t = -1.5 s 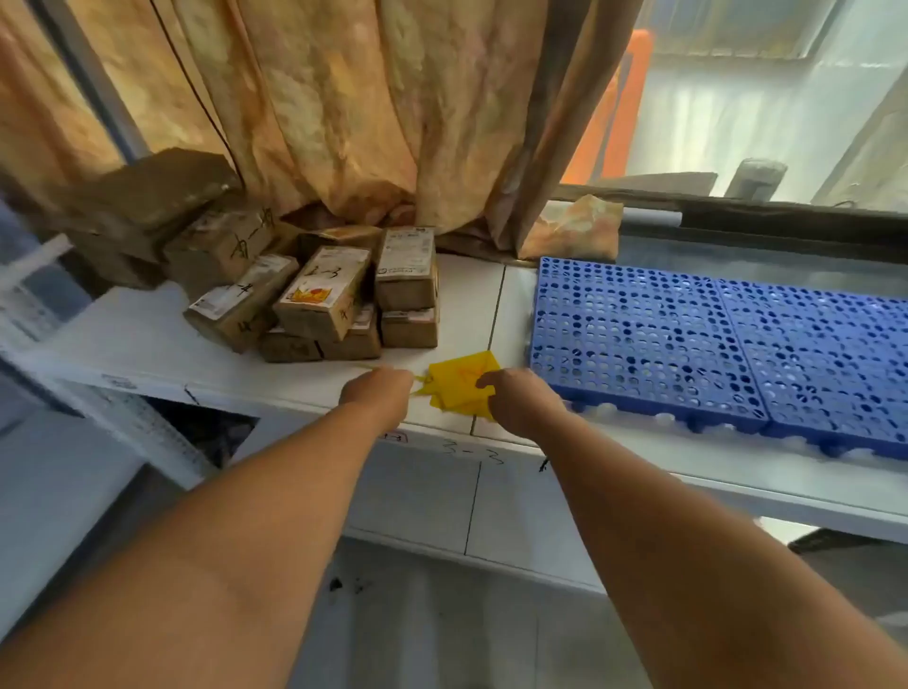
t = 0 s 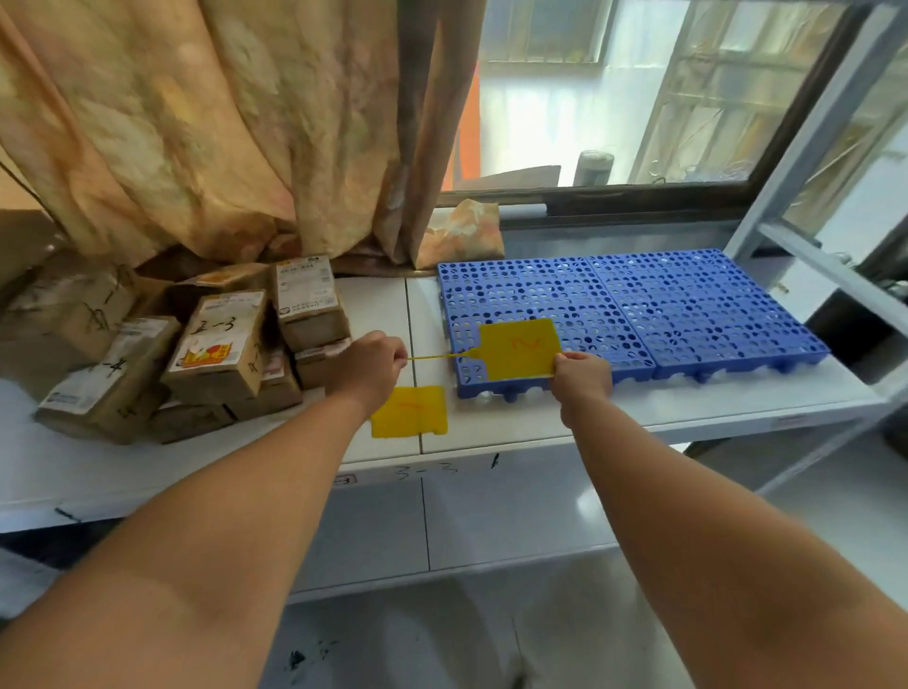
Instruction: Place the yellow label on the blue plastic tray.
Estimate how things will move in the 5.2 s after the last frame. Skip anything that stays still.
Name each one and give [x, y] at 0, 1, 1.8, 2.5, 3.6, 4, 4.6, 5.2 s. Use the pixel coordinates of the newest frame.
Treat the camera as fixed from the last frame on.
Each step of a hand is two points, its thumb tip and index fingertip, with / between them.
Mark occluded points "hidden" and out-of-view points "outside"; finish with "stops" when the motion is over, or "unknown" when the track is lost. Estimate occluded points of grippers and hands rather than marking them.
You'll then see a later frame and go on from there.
yellow plastic label tag: [518, 349] [601, 350] [615, 348] stops
yellow plastic label tag: [409, 412] [409, 412] [409, 412] [403, 411] [458, 394] [567, 362] [764, 331] [778, 342]
left hand: [403, 354]/[403, 361] [496, 359]/[494, 355] [466, 357]/[471, 341] [316, 433]/[329, 396] [359, 409]/[362, 417] [446, 357]/[445, 365] [674, 322]/[656, 329] [679, 333]/[674, 345]
right hand: [561, 354]/[555, 353] [632, 353]/[639, 361] [600, 347]/[593, 332] [428, 417]/[424, 412] [495, 387]/[489, 381] [607, 356]/[600, 351] [815, 339]/[808, 328] [852, 348]/[829, 332]

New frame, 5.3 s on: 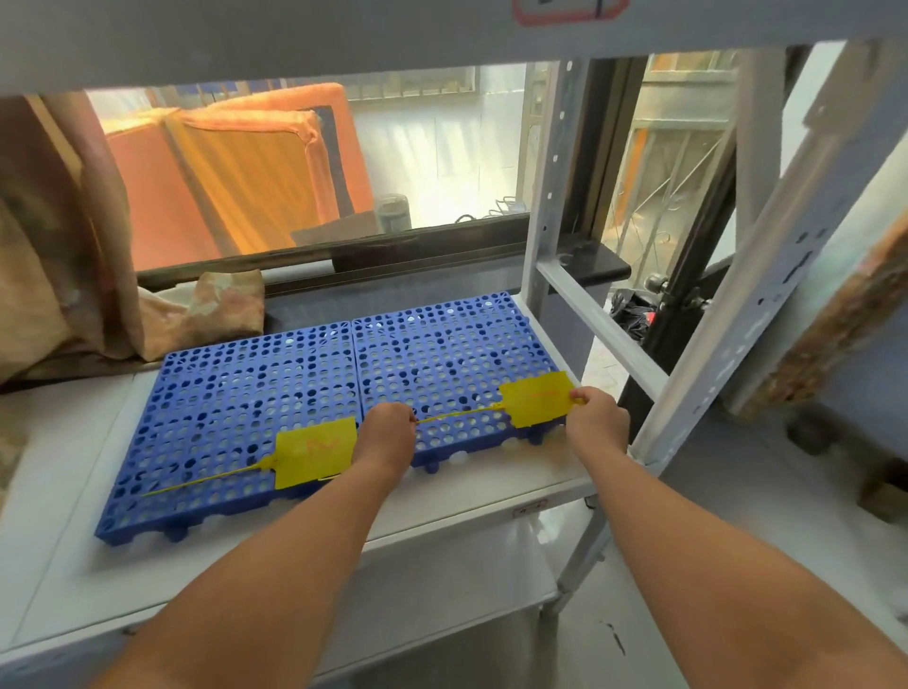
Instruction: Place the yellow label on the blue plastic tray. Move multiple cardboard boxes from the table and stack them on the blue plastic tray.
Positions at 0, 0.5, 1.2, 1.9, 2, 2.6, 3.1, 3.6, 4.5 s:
cardboard box with white label: outside outside outside outside outside outside outside [99, 388] [483, 315]
left hand: [402, 414]/[407, 425] [402, 424]/[410, 409] [244, 443]/[247, 412] outside outside outside outside [60, 428]/[61, 417] [473, 346]/[484, 342]
right hand: [587, 408]/[575, 385] [561, 420]/[563, 413] [328, 415]/[326, 416] outside outside outside outside [100, 412]/[118, 414] [504, 325]/[510, 324]

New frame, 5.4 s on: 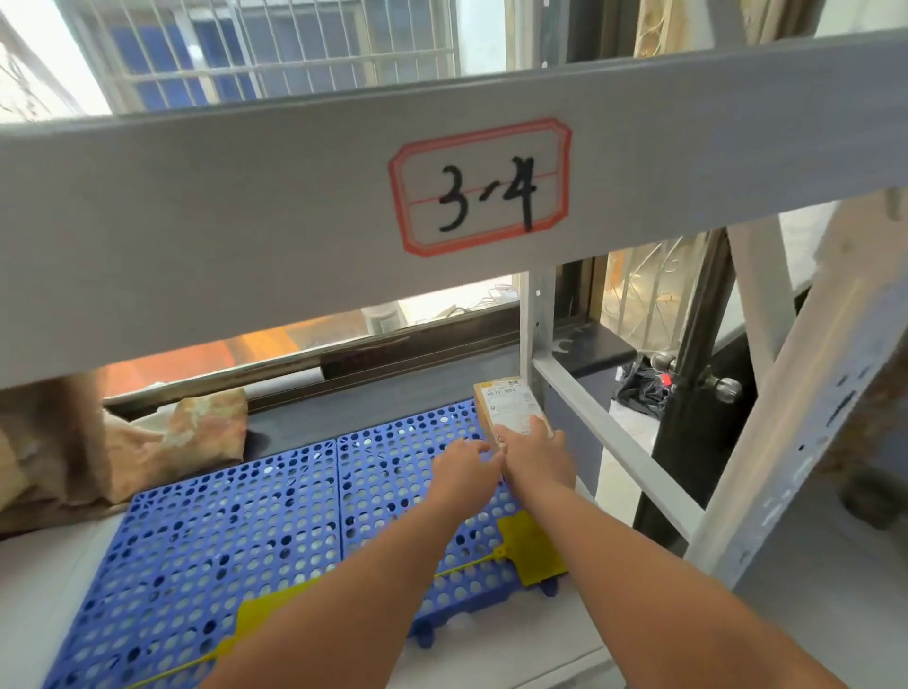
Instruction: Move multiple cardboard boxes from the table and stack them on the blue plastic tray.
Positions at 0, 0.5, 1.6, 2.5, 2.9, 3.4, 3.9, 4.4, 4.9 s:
cardboard box marked 4-2: outside outside outside outside outside outside [282, 469] [456, 437] [449, 434]
left hand: [499, 451]/[490, 441] [491, 466]/[493, 427] [276, 503]/[285, 481] outside outside outside [260, 501]/[227, 497] [445, 457]/[430, 454] [447, 454]/[431, 433]
right hand: [502, 437]/[511, 419] [504, 425]/[506, 406] [302, 500]/[283, 499] outside outside outside [317, 460]/[330, 452] [532, 426]/[513, 390] [542, 440]/[511, 410]

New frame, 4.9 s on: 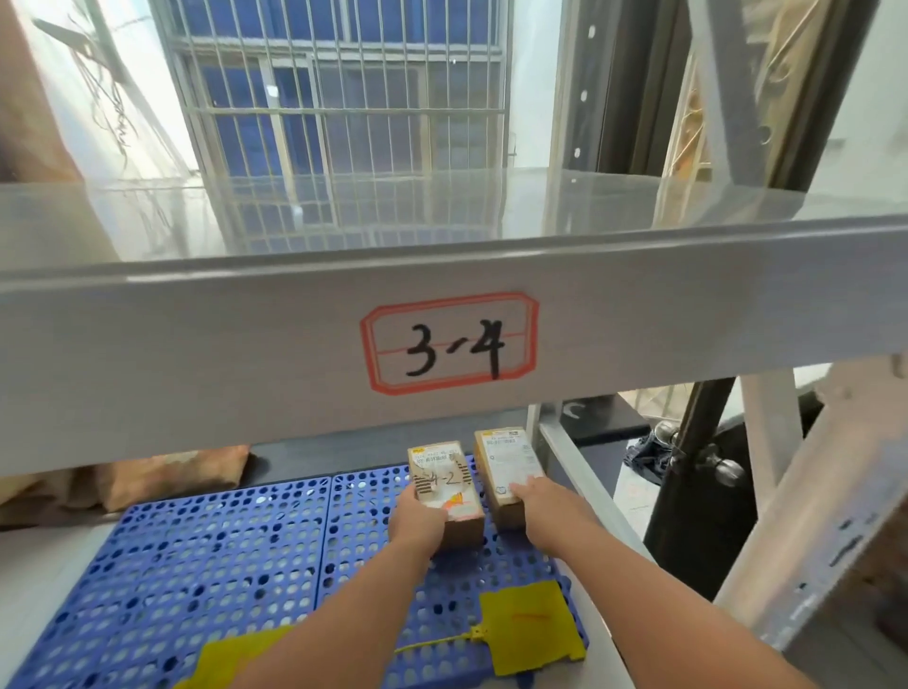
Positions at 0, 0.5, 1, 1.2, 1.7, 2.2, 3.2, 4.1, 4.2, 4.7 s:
cardboard box marked 4-2: [444, 490] [456, 479] stops
cardboard box marked 2-3: outside outside outside outside outside outside outside outside outside [228, 547]
left hand: [437, 513]/[425, 487] [451, 493]/[430, 470] [453, 494]/[423, 464] [426, 490]/[396, 452] [281, 522]/[293, 541] outside outside outside outside [235, 565]/[243, 547]
right hand: [537, 514]/[509, 476] [546, 514]/[508, 478] [541, 505]/[511, 477] [513, 480]/[497, 432] [336, 527]/[321, 532] outside outside outside outside [294, 548]/[287, 573]

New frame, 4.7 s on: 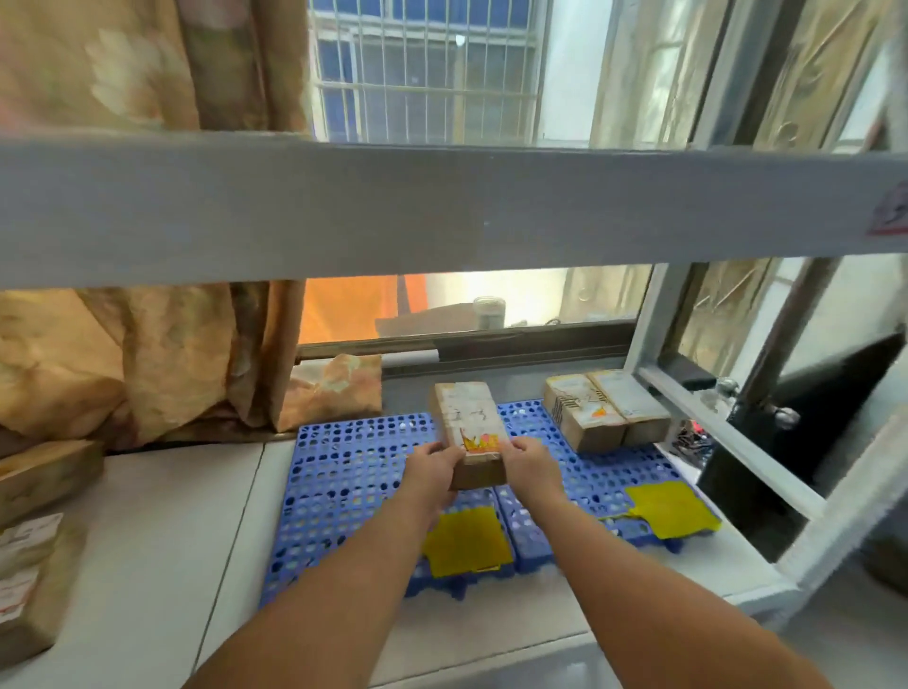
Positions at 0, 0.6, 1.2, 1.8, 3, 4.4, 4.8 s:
cardboard box marked 2-3: [470, 430] [522, 418] [530, 418] [538, 414] stops
cardboard box marked 3-4: [31, 590] hidden hidden hidden [29, 582] [255, 459] [476, 396]
left hand: [460, 450]/[448, 443] [517, 433]/[501, 425] [552, 433]/[534, 408] [541, 450]/[527, 396] [11, 569]/outside [205, 507]/[206, 479] [463, 423]/[459, 415]
right hand: [504, 439]/[495, 460] [559, 425]/[543, 421] [598, 414]/[593, 402] [595, 416]/[595, 402] [27, 608]/[45, 580] [249, 496]/[269, 483] [501, 413]/[501, 413]

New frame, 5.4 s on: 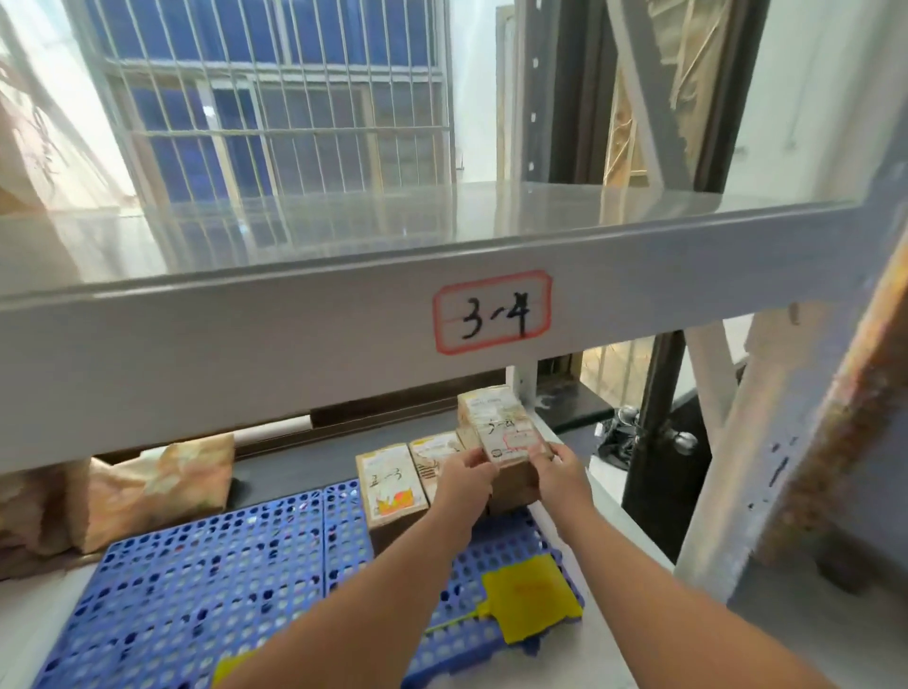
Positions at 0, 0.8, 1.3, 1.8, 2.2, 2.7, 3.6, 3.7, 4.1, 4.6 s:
left hand: [502, 471]/[515, 449] [510, 477]/[490, 435] [485, 477]/[464, 451] [388, 493]/[399, 499] [126, 578]/[148, 568] outside outside outside outside outside
right hand: [533, 444]/[527, 450] [534, 436]/[527, 441] [543, 426]/[545, 424] [391, 480]/[387, 484] [130, 581]/[117, 616] outside outside outside outside outside

